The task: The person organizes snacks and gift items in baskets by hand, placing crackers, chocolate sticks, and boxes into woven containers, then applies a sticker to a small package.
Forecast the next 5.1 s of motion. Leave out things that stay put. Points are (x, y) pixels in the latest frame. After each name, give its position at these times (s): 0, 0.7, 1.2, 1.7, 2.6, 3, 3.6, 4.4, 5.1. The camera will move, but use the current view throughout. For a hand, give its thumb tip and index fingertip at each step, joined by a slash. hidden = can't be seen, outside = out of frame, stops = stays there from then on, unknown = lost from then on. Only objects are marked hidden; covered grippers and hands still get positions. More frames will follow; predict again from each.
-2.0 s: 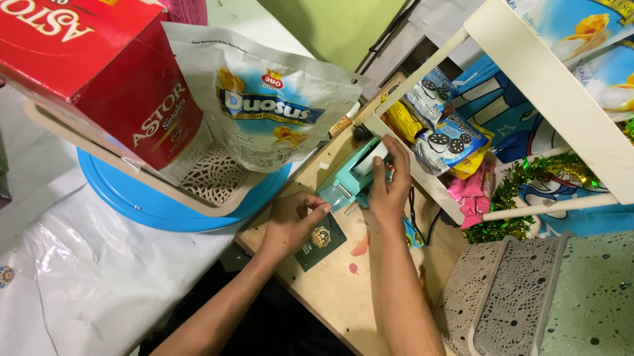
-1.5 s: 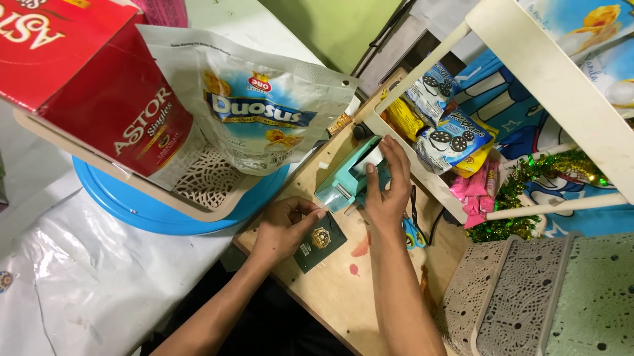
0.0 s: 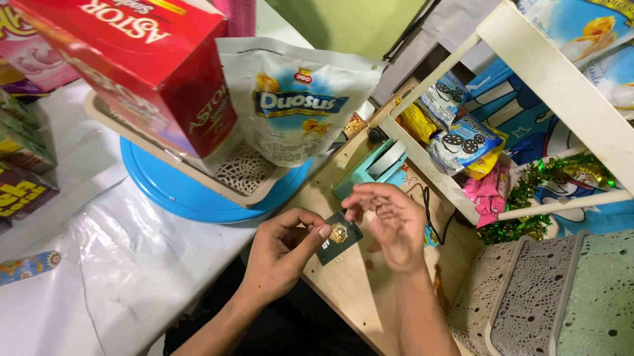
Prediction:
Duosus snack pouch: (295, 104) (295, 104) (295, 104) (295, 104) (277, 110) (282, 109) (286, 107) (310, 93) (301, 116)
strip of clear tape: (339, 216) (364, 147) (242, 50) (242, 28) (238, 26) (240, 34) (245, 26) hidden hidden
left hand: (331, 227)/(326, 238) (216, 127)/(149, 79) (218, 21)/outside (243, 18)/outside (241, 47)/outside (241, 57)/(217, 11) (242, 33)/(237, 24) (214, 38)/(213, 23) (242, 68)/(240, 47)
right hand: (364, 221)/(355, 193) (367, 145)/(393, 121) (239, 67)/(256, 9) (233, 45)/outside (215, 30)/outside (233, 39)/(246, 2) (225, 50)/outside (315, 56)/(326, 45) (295, 81)/(309, 69)

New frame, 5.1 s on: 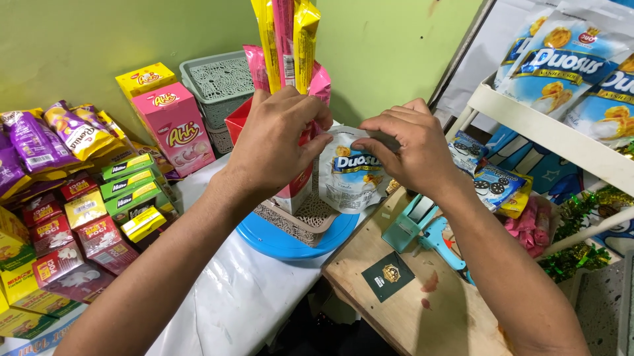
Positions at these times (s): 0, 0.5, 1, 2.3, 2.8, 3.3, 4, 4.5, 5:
left hand: (323, 136)/(324, 126) (320, 136)/(320, 128) (317, 132)/(317, 123) (322, 123)/(309, 97) (324, 108)/(323, 76) (331, 109)/(340, 63) (327, 89)/(336, 60) (331, 112)/(340, 71) (318, 127)/(344, 73)
right hand: (352, 138)/(359, 132) (350, 138)/(357, 131) (348, 139)/(355, 131) (341, 136)/(350, 123) (342, 136)/(349, 125) (342, 134)/(346, 126) (339, 134)/(344, 125) (341, 137)/(346, 124) (361, 150)/(374, 123)

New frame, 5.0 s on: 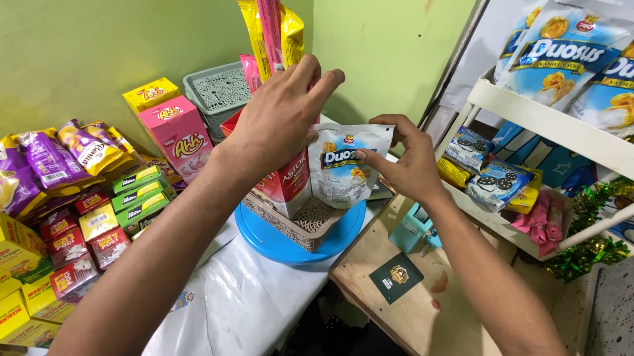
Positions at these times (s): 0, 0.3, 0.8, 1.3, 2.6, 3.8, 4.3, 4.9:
left hand: (314, 130)/(336, 76) (314, 127)/(336, 80) (327, 147)/(332, 84) (386, 311)/(383, 287) (410, 212)/(406, 205) (422, 230)/(416, 213) (409, 239)/(399, 226) (406, 242)/(398, 229)
right hand: (358, 151)/(370, 123) (355, 157)/(358, 145) (352, 176)/(360, 158) (403, 236)/(414, 223) (424, 237)/(425, 223) (422, 241)/(426, 231) (420, 242)/(425, 234) (426, 238)/(418, 230)

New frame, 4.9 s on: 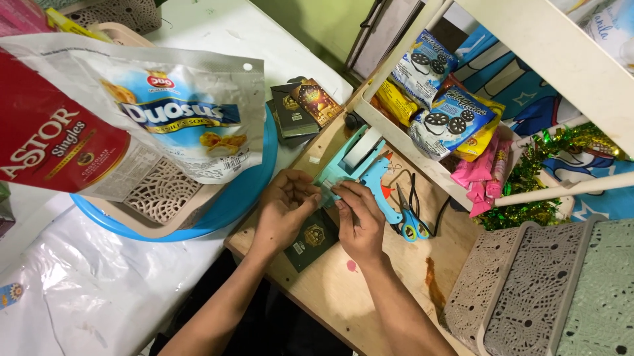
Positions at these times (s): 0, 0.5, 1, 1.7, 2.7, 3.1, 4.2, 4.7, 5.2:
strip of clear tape: (328, 194) (328, 193) (328, 195) (326, 196) (321, 197) (316, 221) (61, 205) outside (48, 184)
left hand: (320, 197)/(312, 179) (328, 197)/(313, 175) (327, 196)/(314, 173) (325, 196)/(317, 175) (318, 203)/(310, 182) (295, 259)/(305, 238) outside outside (17, 170)/outside
right hand: (342, 198)/(334, 187) (341, 198)/(331, 187) (339, 198)/(327, 184) (335, 198)/(325, 182) (333, 200)/(325, 183) (336, 228)/(339, 197) (147, 191)/(165, 180) (206, 174)/(244, 143) (104, 240)/(72, 189)

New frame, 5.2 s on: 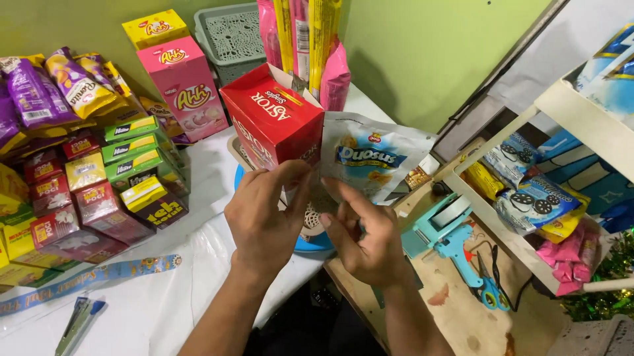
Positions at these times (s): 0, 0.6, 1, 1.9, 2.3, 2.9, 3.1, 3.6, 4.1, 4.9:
Duosus snack pouch: (367, 158) (367, 158) (367, 158) (367, 158) (367, 158) (367, 158) (352, 163) (341, 167) (321, 165) (279, 163)
beige woven basket: (305, 210) (305, 210) (305, 210) (305, 210) (305, 210) (305, 210) (304, 204) (297, 199) (293, 184) (310, 157)
blue round turntable: (302, 239) (302, 239) (302, 239) (302, 239) (302, 239) (302, 239) (318, 237) (316, 236) (311, 233) (312, 203)
red Astor box: (274, 124) (274, 124) (274, 124) (274, 124) (274, 124) (274, 124) (267, 118) (264, 110) (254, 103) (248, 89)
bunch of pink and yellow snack sticks: (305, 47) (305, 47) (305, 47) (305, 47) (305, 47) (305, 47) (299, 45) (299, 43) (293, 43) (299, 53)
Teh Kotak drink carton: hidden hidden hidden hidden hidden hidden hidden hidden (318, 113) (315, 139)
strip of clear tape: (317, 178) (324, 168) (321, 162) (315, 156) (314, 156) (310, 159) hidden hidden hidden hidden
left hand: (307, 168)/(308, 167) (307, 165)/(306, 163) (306, 165)/(304, 162) (309, 168)/(304, 154) (304, 168)/(302, 152) (296, 168)/(289, 152) (296, 165)/(288, 151) (292, 152)/(280, 140) (279, 141)/(266, 131) (269, 120)/(223, 86)
right hand: (326, 216)/(323, 183) (333, 209)/(325, 169) (329, 205)/(326, 159) (316, 210)/(317, 152) (319, 212)/(314, 151) (365, 191)/(390, 169) (349, 179)/(406, 146) (331, 177)/(364, 159) (308, 190)/(343, 180) (277, 215)/(309, 204)

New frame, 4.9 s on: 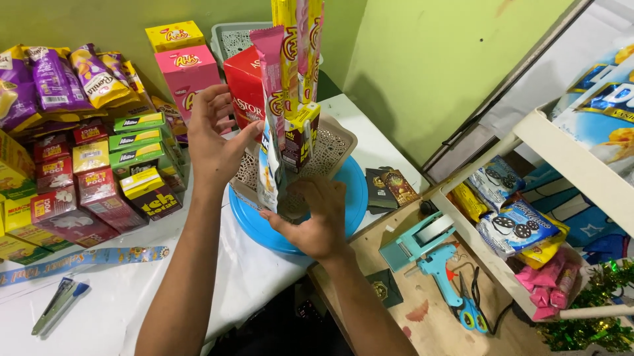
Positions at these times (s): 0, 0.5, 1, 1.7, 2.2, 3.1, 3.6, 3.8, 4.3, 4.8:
Duosus snack pouch: (270, 163) (267, 162) (250, 141) (244, 116) (257, 98) (256, 95) hidden hidden hidden hidden
red Astor box: (248, 91) (246, 89) (250, 63) (310, 79) (322, 85) (339, 99) (348, 107) stops
bunch of pink and yellow snack sticks: (289, 57) (289, 61) (296, 60) (306, 63) (325, 62) (362, 122) stops
left hand: (264, 121)/(225, 86) (266, 119)/(237, 85) (226, 159)/(221, 145) (238, 158)/(229, 139) (242, 180)/(240, 163) (243, 185)/(252, 181) (245, 200)/(235, 194) (315, 256)/(316, 242) (421, 243)/(414, 231) (422, 246)/(418, 234)
right hand: (260, 206)/(291, 199) (278, 217)/(290, 207) (273, 218)/(272, 203) (276, 215)/(278, 183) (266, 214)/(274, 193) (406, 278)/(416, 270) (417, 281)/(417, 281) (416, 279)/(415, 282) (401, 286)/(415, 269) (405, 285)/(412, 264)

